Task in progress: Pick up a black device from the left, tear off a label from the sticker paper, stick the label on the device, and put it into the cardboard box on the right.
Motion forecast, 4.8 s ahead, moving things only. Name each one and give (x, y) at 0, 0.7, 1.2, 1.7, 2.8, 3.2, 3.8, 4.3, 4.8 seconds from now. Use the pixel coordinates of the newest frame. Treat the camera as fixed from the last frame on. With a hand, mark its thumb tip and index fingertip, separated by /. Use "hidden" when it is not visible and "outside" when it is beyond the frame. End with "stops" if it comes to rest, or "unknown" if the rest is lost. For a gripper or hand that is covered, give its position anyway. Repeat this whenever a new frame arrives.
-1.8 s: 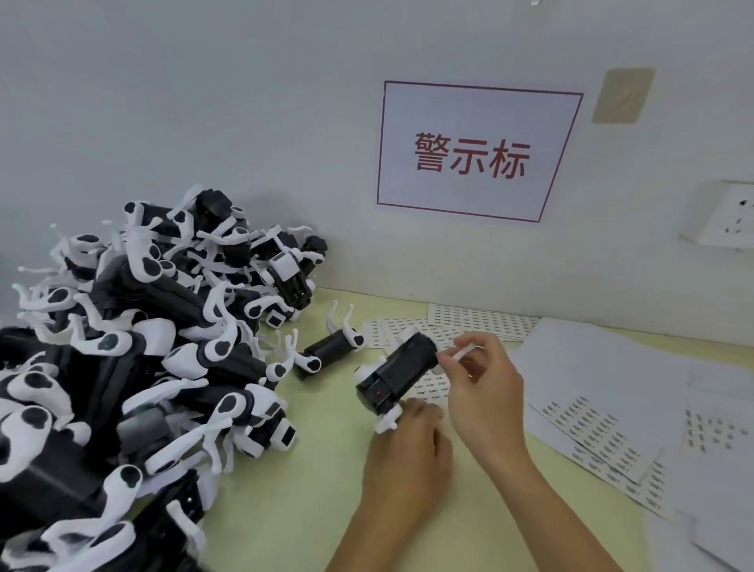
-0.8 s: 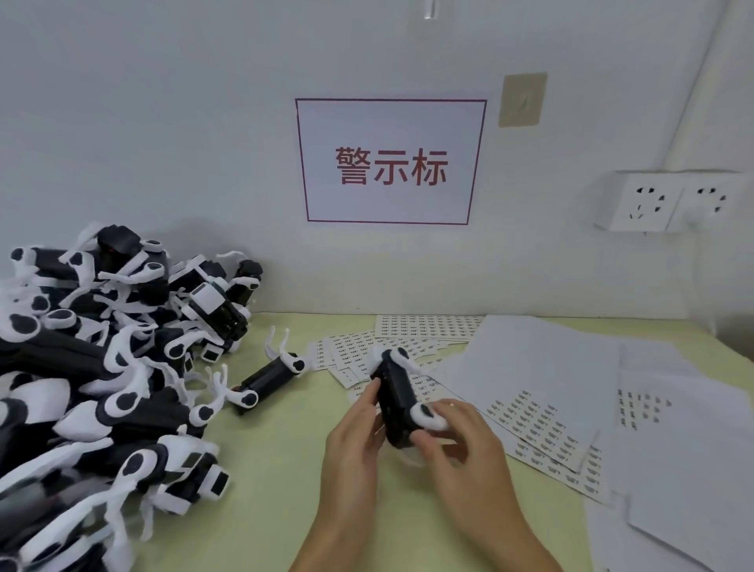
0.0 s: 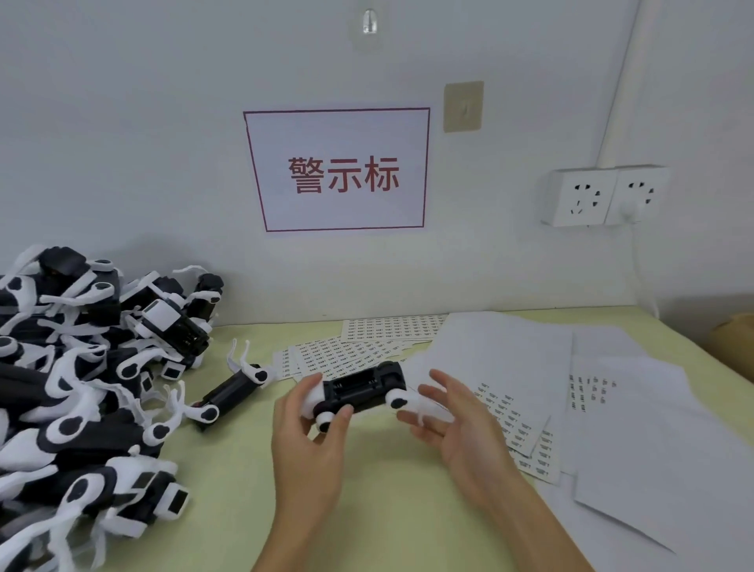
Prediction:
black robot dog toy with white legs: (359, 390) (343, 379) stops
white sticker sheet: (477, 399) (470, 396) (457, 402) (425, 407) (422, 405) (420, 402) (420, 404) (418, 404) (436, 410)
small white label: hidden hidden hidden hidden hidden hidden hidden (419, 413) (392, 398)
left hand: (349, 406)/(326, 374) (350, 392)/(303, 349) (424, 431)/(424, 403) (439, 434)/(444, 405) (424, 423)/(431, 423) (425, 426)/(427, 434) (420, 421)/(426, 430) (412, 417)/(422, 421) (390, 406)/(395, 396)
right hand: (444, 382)/(426, 372) (496, 403)/(522, 375) (488, 404)/(494, 368) (440, 418)/(431, 420) (429, 426)/(424, 431) (428, 431)/(415, 437) (423, 432)/(410, 436) (424, 432)/(413, 444) (489, 414)/(478, 418)

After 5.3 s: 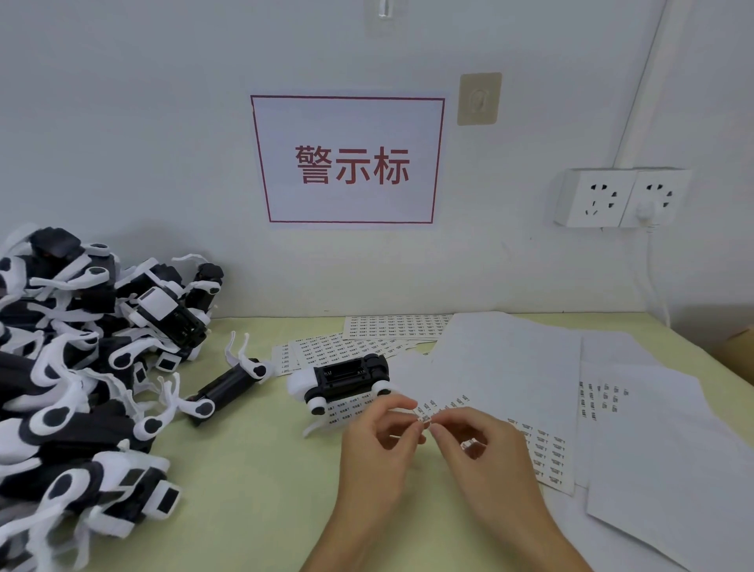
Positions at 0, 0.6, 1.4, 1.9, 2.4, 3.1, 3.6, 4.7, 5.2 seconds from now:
black robot dog toy with white legs: (346, 379) (346, 379) (346, 379) (352, 374) (373, 375) (365, 405) (367, 405) (362, 402) (361, 402)
small white label: (425, 422) (433, 420) (436, 413) (461, 403) (452, 392) (386, 380) (384, 386) stops
left hand: (419, 425)/(417, 410) (426, 424)/(436, 424) (426, 420)/(436, 415) (355, 391)/(355, 332) (399, 386)/(385, 369) (381, 400)/(361, 362) (383, 402)/(371, 357) (386, 397)/(370, 353) (382, 395)/(369, 353)
right hand: (433, 429)/(427, 432) (436, 427)/(427, 421) (441, 419)/(439, 424) (459, 414)/(456, 418) (453, 399)/(452, 407) (386, 380)/(390, 384) (384, 378)/(391, 385) (385, 373)/(383, 379) (383, 377)/(380, 384)

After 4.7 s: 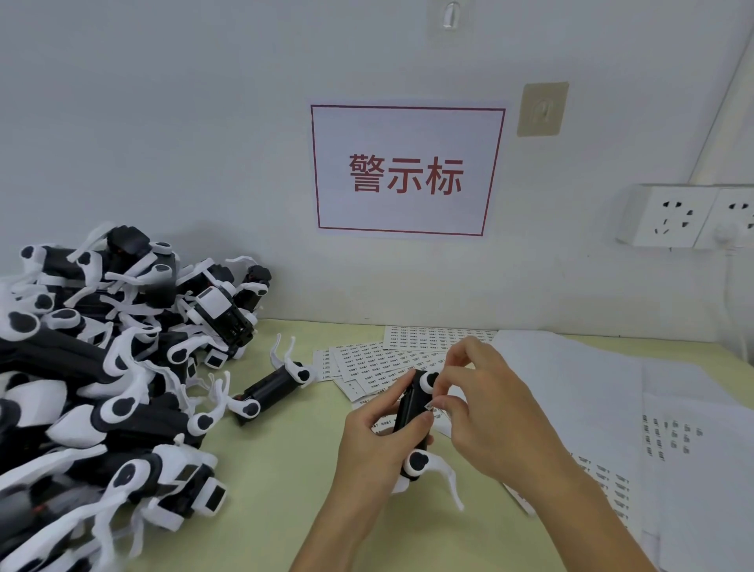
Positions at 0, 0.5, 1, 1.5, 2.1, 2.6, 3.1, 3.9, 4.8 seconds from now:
black robot dog toy with white legs: (412, 419) (412, 418) (410, 418) (405, 417) (407, 415) (409, 416) (411, 421) (407, 421) (412, 376)
small white label: (429, 405) (428, 404) (425, 402) (419, 398) (418, 396) (417, 395) (416, 398) (414, 403) (424, 368)
left hand: (436, 415)/(420, 367) (434, 413)/(420, 367) (430, 406)/(418, 369) (420, 408)/(411, 367) (419, 400)/(406, 359) (420, 405)/(414, 365) (421, 408)/(416, 370) (410, 405)/(416, 369) (369, 380)/(373, 383)
right hand: (436, 390)/(432, 396) (433, 393)/(430, 400) (428, 390)/(427, 402) (423, 385)/(419, 393) (415, 385)/(430, 338) (420, 395)/(413, 371) (419, 399)/(408, 385) (418, 395)/(411, 381) (458, 402)/(439, 356)

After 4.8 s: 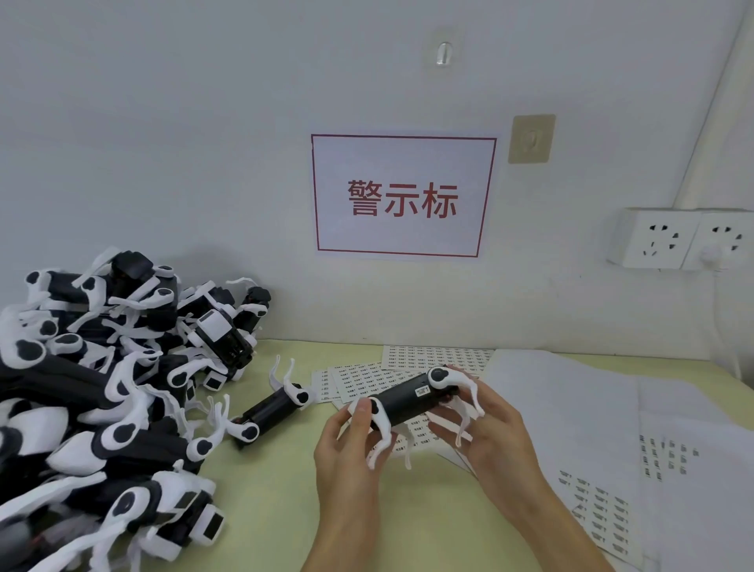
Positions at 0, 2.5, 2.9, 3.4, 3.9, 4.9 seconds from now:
left hand: (368, 403)/(372, 406) outside (716, 427)/(752, 422) (428, 450)/(425, 420) (366, 413)/(352, 384) (334, 377)/(329, 359)
right hand: (456, 424)/(436, 378) outside outside (491, 504)/(476, 444) (451, 548)/(454, 522) outside

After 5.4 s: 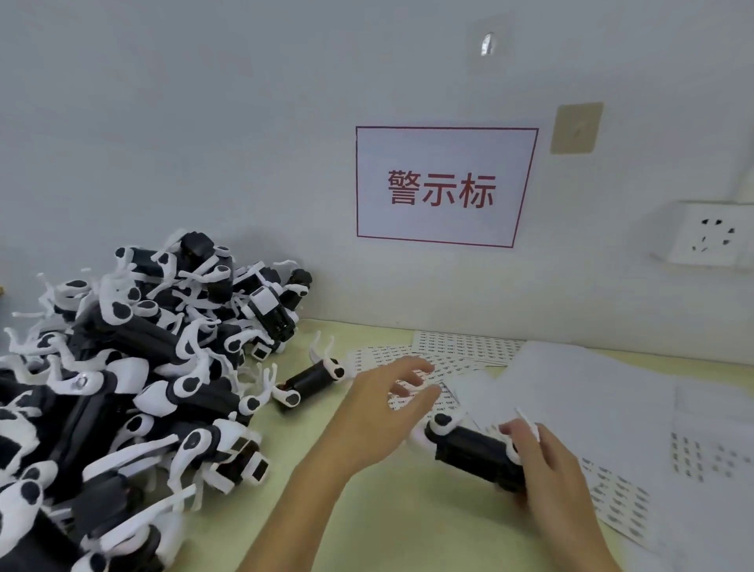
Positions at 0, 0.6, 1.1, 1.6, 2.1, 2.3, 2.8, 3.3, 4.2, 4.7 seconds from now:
black robot dog toy with white legs: (477, 454) (435, 419) (385, 395) (376, 390) stops
white sticker sheet: (501, 422) (501, 422) (501, 422) (506, 430) (508, 410) (496, 395) (488, 382) (489, 381) (492, 376) (492, 374)
left hand: (437, 386)/(439, 371) (406, 404)/(397, 423) (368, 391)/(350, 369) (407, 405)/(386, 368) (501, 407)/(497, 382) (499, 402)/(499, 385) (493, 394)/(498, 393) (491, 390)/(497, 395) (494, 399)/(495, 407) (493, 397)/(500, 399)
right hand: (511, 419)/(496, 437) (481, 442)/(473, 438) (510, 445)/(509, 425) (540, 453)/(578, 428) (526, 412)/(520, 408) (511, 406)/(502, 397) (502, 397)/(499, 393) (503, 401)/(493, 402) (499, 409)/(489, 404) (503, 409)/(493, 401)

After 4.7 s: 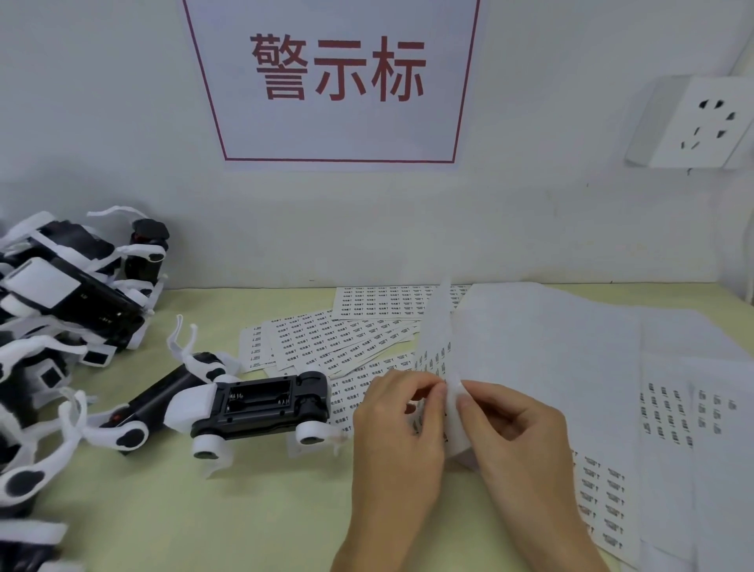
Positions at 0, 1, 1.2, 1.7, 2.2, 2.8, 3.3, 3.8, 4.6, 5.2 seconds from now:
black robot dog toy with white legs: (259, 406) (259, 406) (259, 406) (259, 406) (259, 406) (259, 406) (255, 395) (393, 402) (411, 403) (403, 398)
white sticker sheet: (439, 368) (437, 388) stops
small white label: hidden (425, 375) (433, 372) (453, 385) (453, 383) (471, 375) (466, 376) stops
left hand: (441, 386)/(452, 390) (415, 374)/(431, 382) (425, 374)/(449, 376) (442, 388)/(457, 389) (443, 381)/(456, 379) (375, 364)/(417, 333) (283, 402)/(299, 351) (418, 377)/(396, 318) (429, 393)/(413, 331) (425, 392)/(406, 326)
right hand: (455, 399)/(441, 393) (435, 415)/(412, 374) (435, 403)/(421, 377) (453, 396)/(453, 399) (453, 386)/(452, 388) (475, 379)/(467, 386) (469, 380)/(462, 391) (471, 378)/(467, 388) (473, 378)/(467, 391) (465, 379)/(460, 394)

